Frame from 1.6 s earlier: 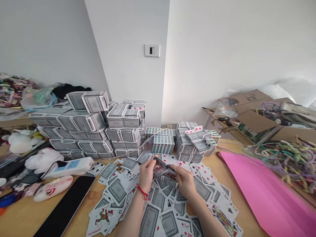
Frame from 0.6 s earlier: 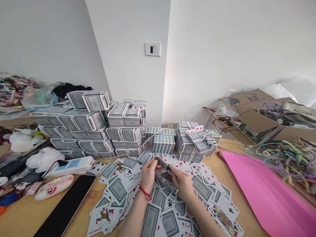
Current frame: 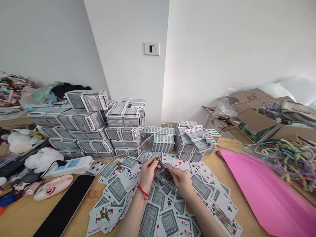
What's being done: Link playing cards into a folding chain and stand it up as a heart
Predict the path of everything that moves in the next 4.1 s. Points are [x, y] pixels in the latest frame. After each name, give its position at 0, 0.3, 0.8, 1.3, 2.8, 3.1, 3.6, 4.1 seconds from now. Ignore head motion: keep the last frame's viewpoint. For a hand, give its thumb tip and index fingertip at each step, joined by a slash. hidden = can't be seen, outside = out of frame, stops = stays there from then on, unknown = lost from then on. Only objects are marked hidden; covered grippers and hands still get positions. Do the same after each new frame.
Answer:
chain of linked playing cards: [165, 176] [164, 178] [165, 172] [166, 173] [158, 171] [157, 171] [158, 170] [153, 173]
red-suit face card with grey patterned back: hidden hidden hidden hidden [171, 180] [172, 180] [176, 176] [176, 180]
left hand: [159, 159]/[160, 157] [162, 162]/[165, 161] [159, 160]/[160, 156] [163, 163]/[165, 160] [152, 159]/[154, 155] [152, 159]/[154, 155] [153, 159]/[155, 155] [151, 160]/[155, 159]
right hand: [171, 172]/[165, 169] [170, 171]/[168, 172] [174, 168]/[173, 160] [177, 168]/[173, 166] [175, 175]/[173, 169] [172, 188]/[169, 172] [174, 173]/[177, 172] [177, 167]/[178, 174]

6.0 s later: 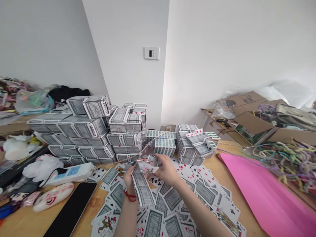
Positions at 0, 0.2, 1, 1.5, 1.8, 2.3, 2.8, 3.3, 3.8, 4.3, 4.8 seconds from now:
chain of linked playing cards: hidden [144, 179] [154, 175] [156, 177] [158, 178] [159, 179] [160, 179] [161, 179] [161, 179] [157, 180] [152, 177]
red-suit face card with grey patterned back: [155, 161] [167, 164] [177, 164] [179, 167] [174, 169] [174, 169] [175, 170] [175, 167] [174, 169] [174, 173] [176, 172]
right hand: [154, 172]/[154, 156] [167, 172]/[168, 158] [181, 169]/[183, 161] [182, 168]/[183, 162] [180, 170]/[180, 160] [181, 169]/[180, 161] [181, 168]/[180, 163] [169, 175]/[178, 162] [170, 175]/[174, 164] [168, 176]/[172, 164] [172, 173]/[181, 164]

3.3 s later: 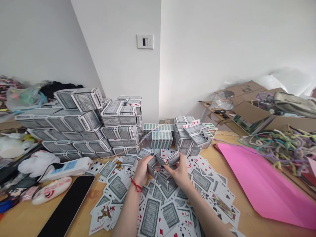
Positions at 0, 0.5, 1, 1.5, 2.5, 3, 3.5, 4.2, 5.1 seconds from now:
chain of linked playing cards: [157, 170] [157, 170] [153, 171] [149, 169] [146, 166] [143, 169] [141, 169] [143, 168] [153, 170]
red-suit face card with grey patterned back: [172, 159] [171, 160] [171, 164] [173, 164] [177, 160] [174, 163] [171, 164] [163, 169] [158, 171]
left hand: [154, 157]/[155, 157] [155, 157]/[157, 156] [153, 157]/[156, 154] [146, 155]/[148, 152] [144, 155]/[147, 152] [142, 155]/[146, 152] [138, 155]/[143, 151] [142, 156]/[145, 152] [148, 155]/[150, 152]
right hand: [166, 166]/[174, 153] [167, 166]/[170, 155] [165, 167]/[169, 155] [169, 165]/[178, 155] [176, 159]/[174, 158] [173, 162]/[170, 168] [172, 163]/[169, 169] [167, 170]/[165, 173] [167, 176]/[163, 173]

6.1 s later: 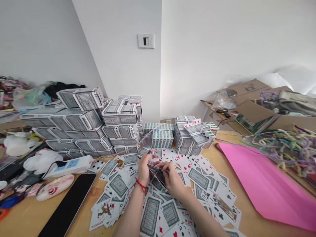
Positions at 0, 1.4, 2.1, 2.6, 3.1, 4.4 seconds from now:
chain of linked playing cards: [155, 172] [161, 176] [161, 178] [160, 179] [160, 180] [164, 174]
red-suit face card with grey patterned back: [157, 169] [170, 160] [169, 162] [170, 162] [169, 163] [166, 159]
left hand: [151, 155]/[154, 152] [160, 165]/[159, 167] [161, 167]/[165, 162] [160, 167]/[163, 162] [160, 169]/[163, 163] [162, 163]/[165, 160]
right hand: [164, 171]/[164, 172] [176, 157]/[175, 159] [174, 159]/[174, 163] [179, 157]/[178, 160] [175, 160]/[177, 164] [172, 162]/[168, 154]

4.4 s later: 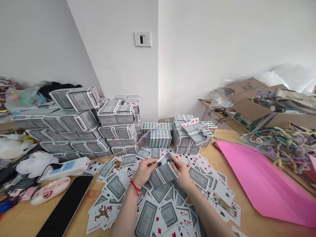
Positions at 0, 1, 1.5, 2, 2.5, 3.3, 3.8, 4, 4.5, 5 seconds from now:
chain of linked playing cards: [162, 174] [165, 176] [164, 175] [161, 175] [161, 175] [156, 186] [160, 185] [159, 183] [156, 182] [152, 190]
red-suit face card with grey patterned back: [164, 159] [166, 162] [166, 161] [166, 159] [166, 160] [160, 154] [165, 156] [164, 156] [161, 156] [161, 157]
playing card with grey patterned back: [143, 153] [143, 153] [143, 153] [143, 153] [143, 153] [143, 153] [144, 153] [144, 153] [145, 152] [157, 154]
left hand: [161, 163]/[164, 160] [164, 166]/[168, 163] [163, 164]/[166, 163] [161, 163]/[164, 163] [161, 164]/[165, 164] [155, 158]/[158, 156] [145, 156]/[144, 150] [145, 158]/[143, 151] [145, 155]/[142, 149] [158, 163]/[155, 149]
right hand: [170, 162]/[166, 153] [172, 158]/[165, 156] [173, 157]/[166, 155] [174, 158]/[168, 162] [170, 160]/[167, 164] [161, 167]/[161, 160] [167, 160]/[169, 168] [167, 161]/[169, 168] [168, 159]/[168, 160] [167, 162]/[163, 163]

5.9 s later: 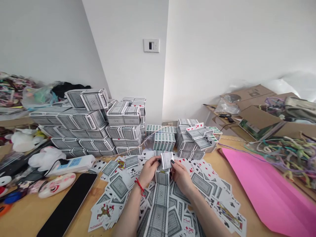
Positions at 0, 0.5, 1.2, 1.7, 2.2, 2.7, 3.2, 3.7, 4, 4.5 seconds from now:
red-suit face card with grey patterned back: [163, 175] [165, 170] [168, 173] [167, 173] [168, 173] [169, 173] [168, 168] [164, 167] [165, 165] [166, 163]
playing card with grey patterned back: [167, 160] [175, 154] [173, 155] [169, 157] [169, 158] [170, 158] [169, 159] [169, 156] [168, 153] [173, 152]
left hand: [160, 162]/[163, 157] [162, 164]/[165, 166] [164, 165]/[166, 170] [164, 165]/[162, 173] [166, 169]/[164, 158] [166, 183]/[164, 155] [167, 175]/[167, 160] [166, 172]/[168, 159] [162, 174]/[168, 160] [163, 169]/[165, 158]
right hand: [173, 162]/[171, 166] [178, 159]/[178, 160] [176, 159]/[175, 162] [173, 161]/[170, 158] [174, 161]/[174, 153] [174, 162]/[175, 151] [173, 163]/[174, 153] [171, 171]/[175, 150] [172, 169]/[177, 150] [172, 169]/[175, 155]

